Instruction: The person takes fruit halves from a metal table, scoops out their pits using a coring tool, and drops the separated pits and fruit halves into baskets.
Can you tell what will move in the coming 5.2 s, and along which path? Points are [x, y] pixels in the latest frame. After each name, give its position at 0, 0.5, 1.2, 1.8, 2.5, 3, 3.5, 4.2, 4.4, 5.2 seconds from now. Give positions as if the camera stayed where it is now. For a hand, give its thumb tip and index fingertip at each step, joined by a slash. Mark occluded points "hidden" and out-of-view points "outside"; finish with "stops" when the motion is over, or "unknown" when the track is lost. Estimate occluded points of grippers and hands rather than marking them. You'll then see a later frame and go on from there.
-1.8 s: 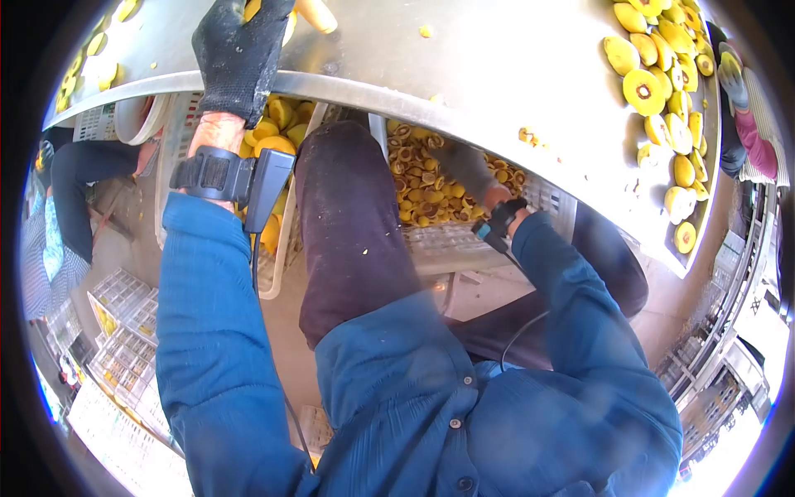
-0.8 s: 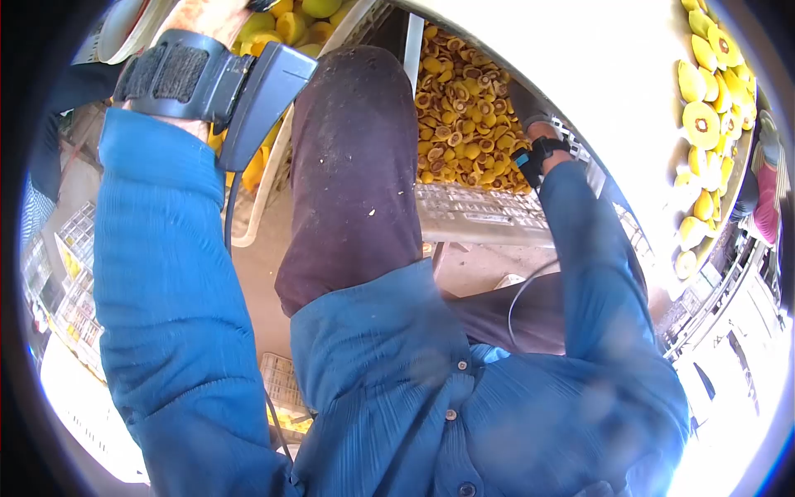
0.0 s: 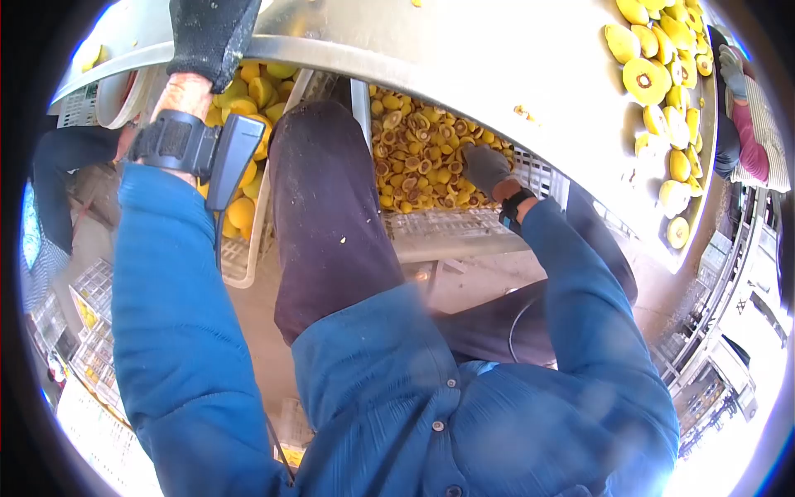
right hand: [465, 167]/[469, 153] [432, 161]/[430, 149] [429, 125]/[427, 113] [454, 184]/[454, 169] [481, 136]/[488, 124] [461, 104]/[460, 95] [442, 151]/[453, 138] [434, 142]/[452, 130] [435, 130]/[444, 127] [441, 275]/[448, 262]

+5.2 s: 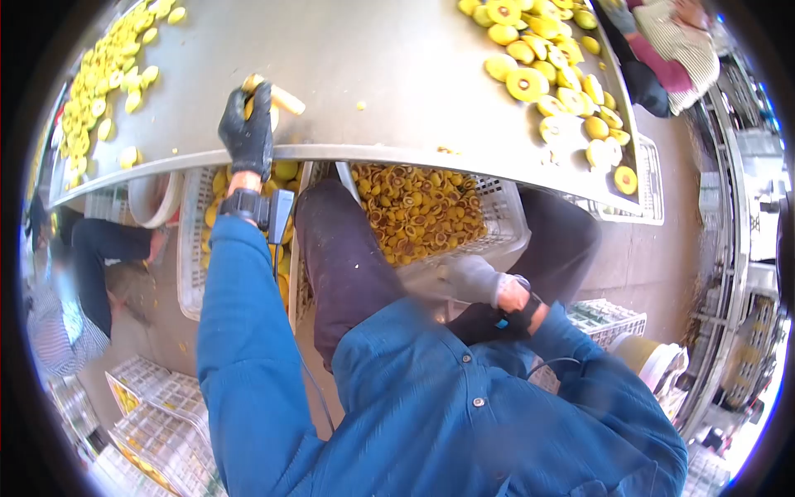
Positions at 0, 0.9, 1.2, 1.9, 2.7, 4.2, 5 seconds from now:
wooden-handled coring tool: [280, 96] [471, 275] [509, 265] [586, 223] [525, 243] [530, 272] [506, 255]
yellow peach half: [258, 112] [319, 315] hidden hidden hidden hidden hidden
yellow peach half: [527, 84] [527, 84] [527, 84] [535, 111] [533, 225] [556, 233] [549, 229]
left hand: [265, 85]/[261, 91] [292, 301]/[319, 281] [349, 180]/[331, 140] [540, 118]/[547, 88] [559, 203]/[531, 151] [590, 207]/[571, 190] [579, 213]/[567, 206]
right hand: [437, 285]/[441, 277] [467, 296]/[469, 265] [503, 286]/[512, 256] [579, 233]/[580, 214] [520, 268]/[536, 254] [528, 307]/[523, 287] [512, 282]/[507, 271]

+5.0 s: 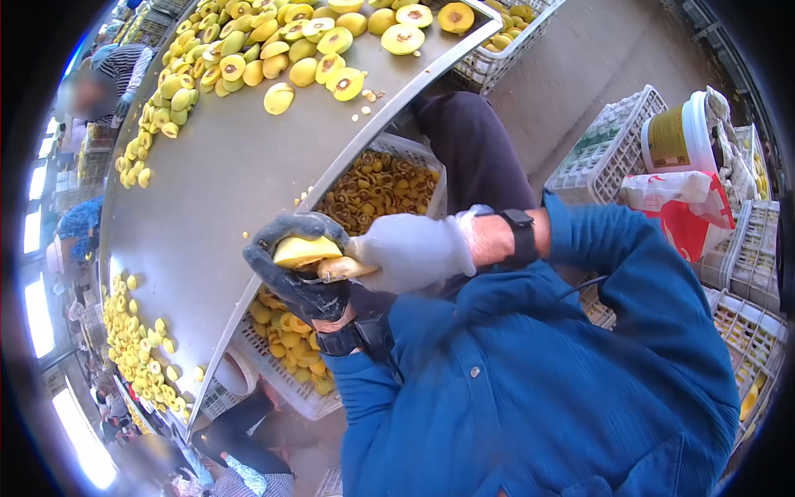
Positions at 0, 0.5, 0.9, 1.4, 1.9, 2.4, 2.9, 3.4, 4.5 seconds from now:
wooden-handled coring tool: [344, 267] [336, 257] [368, 223] [313, 298] [312, 243] [393, 226] [401, 203] [309, 233] [335, 269]
yellow peach half: [306, 252] [302, 229] [270, 271] [279, 314] [278, 349] hidden hidden hidden hidden
yellow peach half: [278, 98] [278, 98] [278, 98] [278, 98] [278, 98] [278, 98] [280, 96] [281, 231] [305, 238]
left hand: [268, 255]/[298, 220] [256, 230]/[288, 203] [236, 284]/[258, 233] [271, 309]/[278, 269] [274, 331]/[272, 321] [245, 321]/[230, 326] [285, 95]/[273, 77] [225, 252]/[255, 205] [248, 250]/[285, 204]
right hand: [367, 279]/[367, 268] [359, 278]/[359, 279] [381, 237]/[382, 223] [322, 314]/[295, 289] [314, 263]/[319, 253] [393, 244]/[397, 232] [400, 220]/[405, 203] [329, 253]/[326, 229] [350, 295]/[356, 300]

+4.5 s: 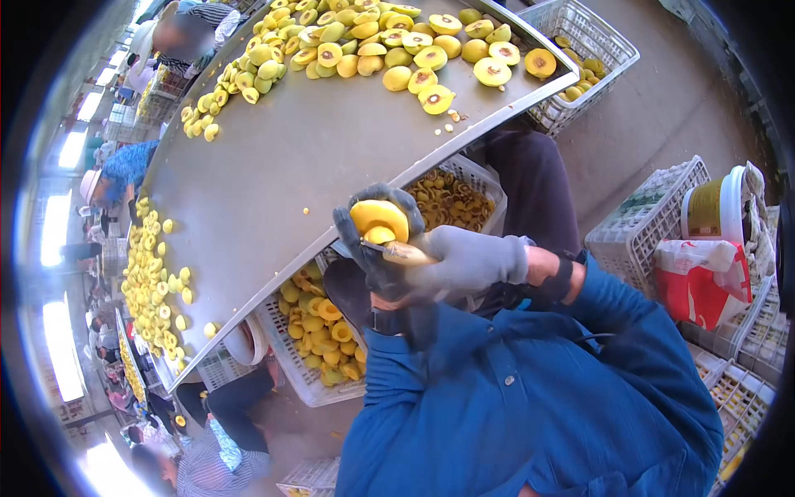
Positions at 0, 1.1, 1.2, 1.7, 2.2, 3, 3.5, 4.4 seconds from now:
wooden-handled coring tool: [405, 253] [476, 192] [476, 196] [504, 150] [419, 162] [413, 238] [429, 249] [424, 231]
yellow peach half: [436, 99] [436, 99] [436, 99] [434, 101] [405, 193] [385, 217] [404, 228] [330, 243]
left hand: [329, 215]/[375, 185] [264, 281]/[244, 278] [305, 219]/[284, 207] [432, 97]/[420, 91] [412, 190]/[390, 176] [339, 222]/[378, 195] [354, 203]/[397, 189] [303, 251]/[313, 227]
right hand: [414, 279]/[416, 286] [477, 209]/[486, 196] [476, 213]/[484, 201] [495, 163]/[499, 154] [424, 182]/[433, 163] [421, 263]/[429, 247] [433, 277]/[428, 275] [431, 244]/[437, 234]

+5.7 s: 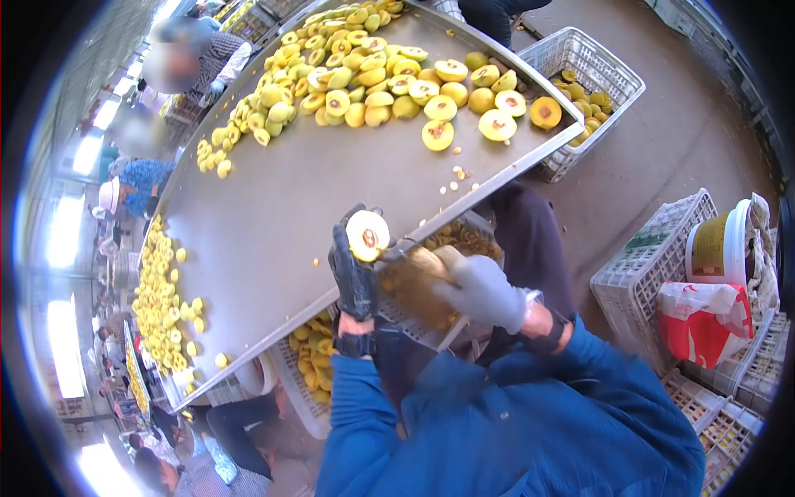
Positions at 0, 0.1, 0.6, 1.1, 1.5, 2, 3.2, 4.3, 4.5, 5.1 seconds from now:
wooden-handled coring tool: [426, 261] [408, 279] [409, 302] [420, 321] [421, 330] [421, 332] [462, 292] hidden hidden [452, 299]
yellow peach half: [366, 235] [369, 267] [383, 297] [390, 307] [398, 313] [405, 322] hidden hidden hidden hidden
yellow peach half: hidden hidden hidden hidden hidden hidden hidden [309, 99] [313, 108] [340, 148]
left hand: [353, 228]/[364, 209] [339, 259]/[361, 234] [336, 287]/[383, 269] [347, 299]/[379, 271] [359, 300]/[397, 282] [357, 302]/[402, 298] [341, 213]/[328, 194] [318, 110]/[305, 101] [326, 104]/[310, 97] [361, 175]/[362, 156]
right hand: [434, 285]/[439, 263] [418, 300]/[426, 279] [424, 322]/[427, 307] [420, 346]/[418, 340] [423, 356]/[427, 354] [427, 354]/[436, 354] [467, 301]/[474, 297] [455, 303]/[463, 302] [461, 308]/[459, 305] [454, 307]/[462, 307]

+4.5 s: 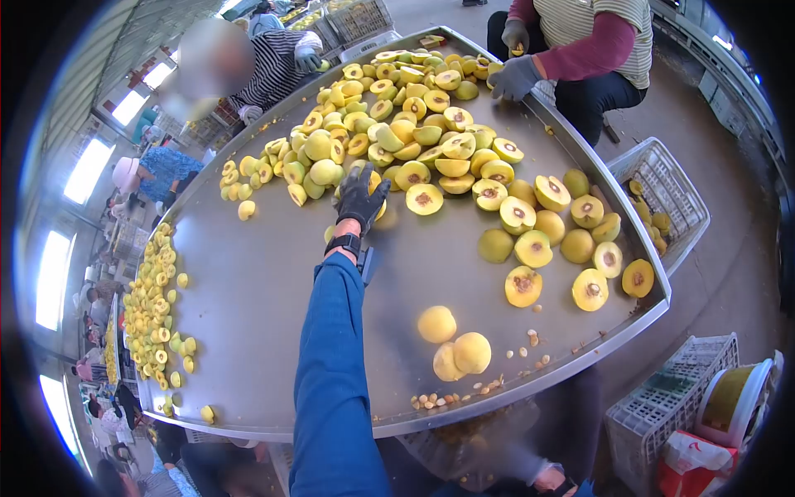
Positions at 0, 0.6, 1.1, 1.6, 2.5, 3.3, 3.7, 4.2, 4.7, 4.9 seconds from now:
wooden-handled coring tool: hidden [480, 444] [478, 448] [480, 446] [480, 449] [496, 449] outside outside outside outside
greenish peach half: hidden [342, 245] [417, 261] [482, 339] stops
yellow peach half: [374, 199] [423, 334] [437, 315] [437, 315] [437, 315] hidden hidden hidden hidden hidden
pale yellow peach half: [533, 248] [533, 248] [533, 248] [533, 248] [533, 248] [404, 359] outside outside outside outside
left hand: [387, 185]/[368, 167] [422, 319]/[429, 296] [412, 252]/[413, 233] [517, 219]/[522, 188] [525, 260]/[531, 231] [387, 352]/[402, 318] outside/[398, 487] outside outside outside
right hand: [484, 451]/[481, 444] [481, 455]/[486, 452] [481, 461]/[488, 457] [482, 460]/[491, 455] [484, 458]/[492, 451] [492, 467]/[500, 450] outside outside outside outside

